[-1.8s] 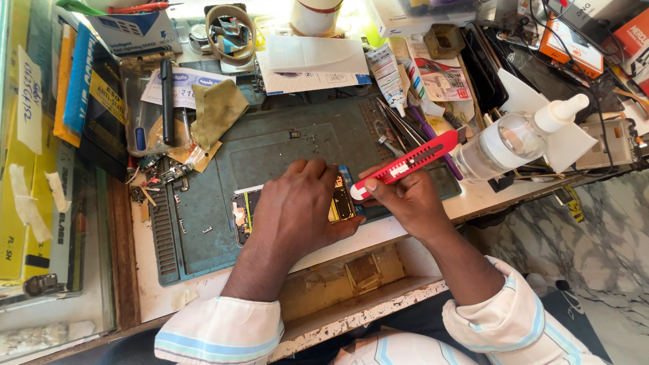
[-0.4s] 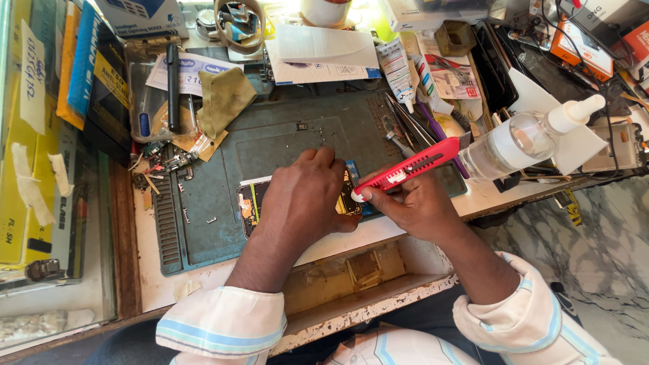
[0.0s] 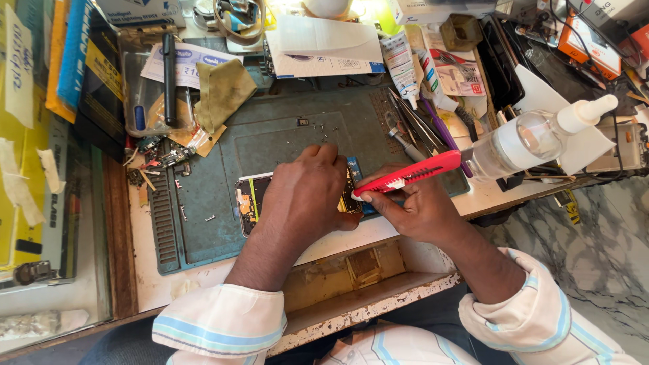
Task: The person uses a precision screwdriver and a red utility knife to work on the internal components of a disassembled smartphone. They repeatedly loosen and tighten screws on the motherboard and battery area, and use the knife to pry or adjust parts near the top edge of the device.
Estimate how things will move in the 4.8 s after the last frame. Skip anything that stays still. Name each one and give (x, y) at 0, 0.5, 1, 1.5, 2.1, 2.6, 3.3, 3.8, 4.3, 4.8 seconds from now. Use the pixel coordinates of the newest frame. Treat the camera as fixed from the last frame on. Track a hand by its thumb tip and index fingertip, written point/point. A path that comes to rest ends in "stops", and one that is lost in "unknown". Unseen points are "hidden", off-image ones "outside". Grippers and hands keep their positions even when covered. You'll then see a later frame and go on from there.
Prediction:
red utility knife: (410, 173) (409, 179) (400, 168) (398, 171) (393, 167) (389, 166) (404, 125) (408, 133) (436, 135) (436, 135)
disassembled smartphone: (299, 197) (299, 197) (299, 197) (299, 197) (299, 197) (300, 197) (326, 156) (284, 162) (302, 157) (313, 151)
left hand: (350, 224)/(334, 179) (350, 223)/(336, 177) (349, 221)/(337, 179) (348, 222)/(336, 180) (346, 220)/(338, 178) (347, 221)/(339, 179) (359, 197)/(325, 117) (250, 152)/(284, 85) (270, 153)/(291, 87) (301, 165)/(296, 89)
right hand: (369, 199)/(361, 188) (367, 200)/(360, 191) (372, 194)/(371, 187) (364, 194)/(366, 183) (363, 192)/(368, 182) (359, 191)/(364, 182) (399, 154)/(414, 160) (395, 151)/(419, 139) (324, 227)/(310, 148) (322, 207)/(316, 147)

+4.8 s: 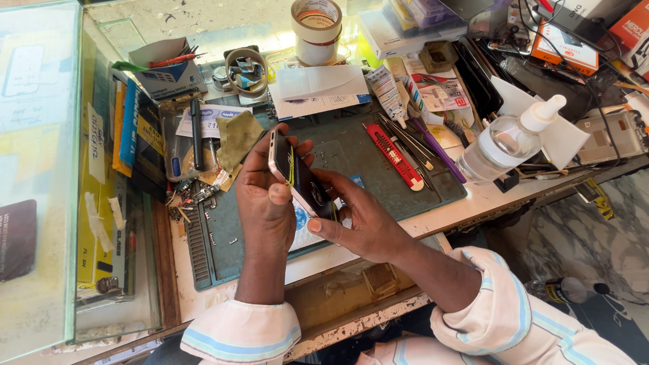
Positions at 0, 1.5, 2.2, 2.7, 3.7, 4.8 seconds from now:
disassembled smartphone: (300, 179) (310, 179) (302, 178) (308, 210) (319, 220) (319, 220)
grey precision screwdriver: (403, 150) (403, 150) (403, 150) (403, 150) (406, 155) (366, 105)
left hand: (277, 195)/(282, 129) (273, 208)/(286, 120) (309, 217)/(292, 126) (329, 240)/(316, 169) (339, 254)/(325, 188) (341, 256)/(321, 187)
right hand: (312, 227)/(309, 174) (314, 230)/(325, 159) (315, 234)/(324, 157) (376, 197)/(369, 179) (417, 169)/(415, 153) (349, 123)/(354, 87)

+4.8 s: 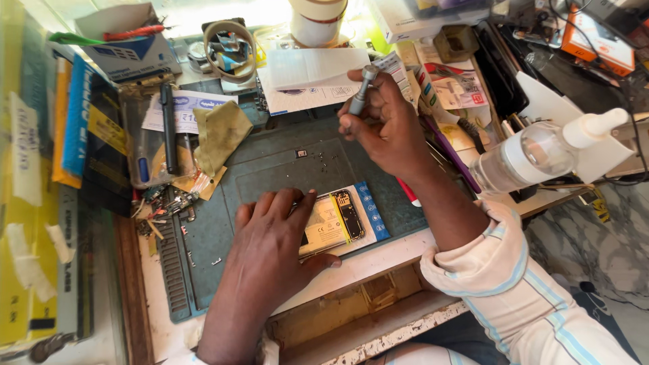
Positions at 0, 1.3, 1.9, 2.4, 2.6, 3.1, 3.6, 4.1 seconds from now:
grey precision screwdriver: (360, 96) (346, 105) (356, 100) (337, 119) (336, 120) (339, 116) (339, 117) (332, 122)
right hand: (342, 117)/(348, 76) (340, 115)/(343, 110) (341, 114)/(350, 95) (329, 138)/(336, 90) (329, 141)/(334, 96) (330, 134)/(340, 95) (331, 134)/(342, 96) (325, 134)/(338, 109)

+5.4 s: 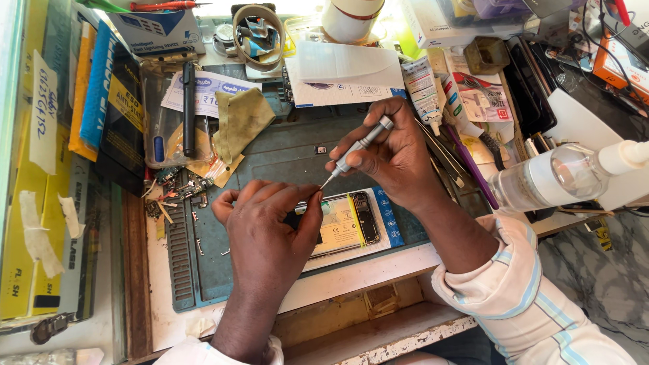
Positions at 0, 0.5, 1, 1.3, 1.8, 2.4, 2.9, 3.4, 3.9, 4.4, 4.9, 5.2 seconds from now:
grey precision screwdriver: (359, 148) (360, 149) (365, 150) (403, 157) (388, 170) (381, 171) (379, 169) (390, 161) (385, 165) (377, 173) (372, 172) (370, 179)
left hand: (317, 198)/(316, 194) (320, 199)/(317, 195) (325, 201)/(322, 187) (353, 259)/(332, 186) stops
right hand: (354, 158)/(371, 122) (357, 165)/(368, 121) (358, 168)/(368, 115) (390, 168)/(416, 117) (375, 182)/(388, 144) (372, 186)/(375, 141) (366, 189)/(377, 141) (372, 176)/(391, 131) (369, 179)/(382, 135) (373, 187)/(370, 148) (364, 195)/(365, 147) (356, 196)/(355, 158)

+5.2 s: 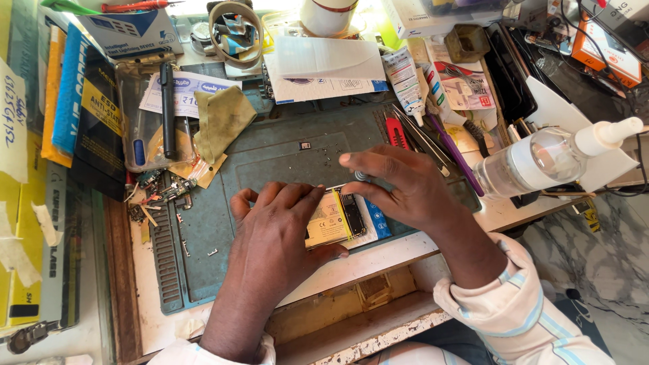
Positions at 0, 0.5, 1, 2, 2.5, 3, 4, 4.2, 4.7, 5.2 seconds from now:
grey precision screwdriver: (361, 176) (353, 175) (358, 177) (366, 166) (367, 164) (365, 161) (351, 104) (357, 101) (336, 143) (331, 146)
left hand: (344, 259)/(323, 186) (343, 261)/(321, 186) (341, 256)/(321, 187) (341, 256)/(320, 190) (344, 256)/(321, 187) (342, 256)/(320, 184) (350, 261)/(318, 187) (353, 251)/(314, 185) (310, 202)/(300, 194) (299, 200)/(300, 196)
right hand: (348, 194)/(345, 156) (345, 194)/(339, 158) (349, 189)/(344, 154) (359, 182)/(354, 137) (357, 182)/(357, 134) (352, 183)/(359, 129) (337, 121)/(343, 75) (341, 116)/(352, 65) (328, 162)/(339, 104) (325, 167)/(333, 110)

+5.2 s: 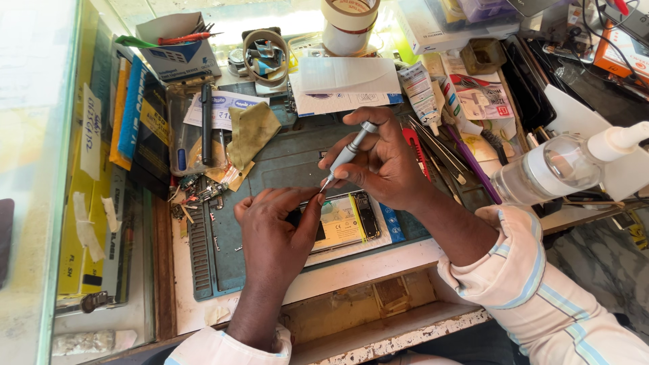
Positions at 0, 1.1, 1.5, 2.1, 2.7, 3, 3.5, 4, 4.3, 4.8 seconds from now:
grey precision screwdriver: (348, 153) (344, 159) (345, 160) (382, 149) (367, 168) (363, 171) (364, 175) (364, 169) (366, 168) (361, 168)
left hand: (318, 201)/(319, 198) (309, 200)/(316, 199) (313, 204)/(318, 199) (359, 258)/(328, 195) (352, 255)/(327, 192) stops
right hand: (341, 172)/(349, 121) (337, 179)/(341, 129) (340, 183)/(342, 129) (371, 164)/(379, 118) (359, 186)/(355, 145) (355, 189)/(350, 150) (355, 196)/(349, 152) (355, 181)/(344, 149) stops

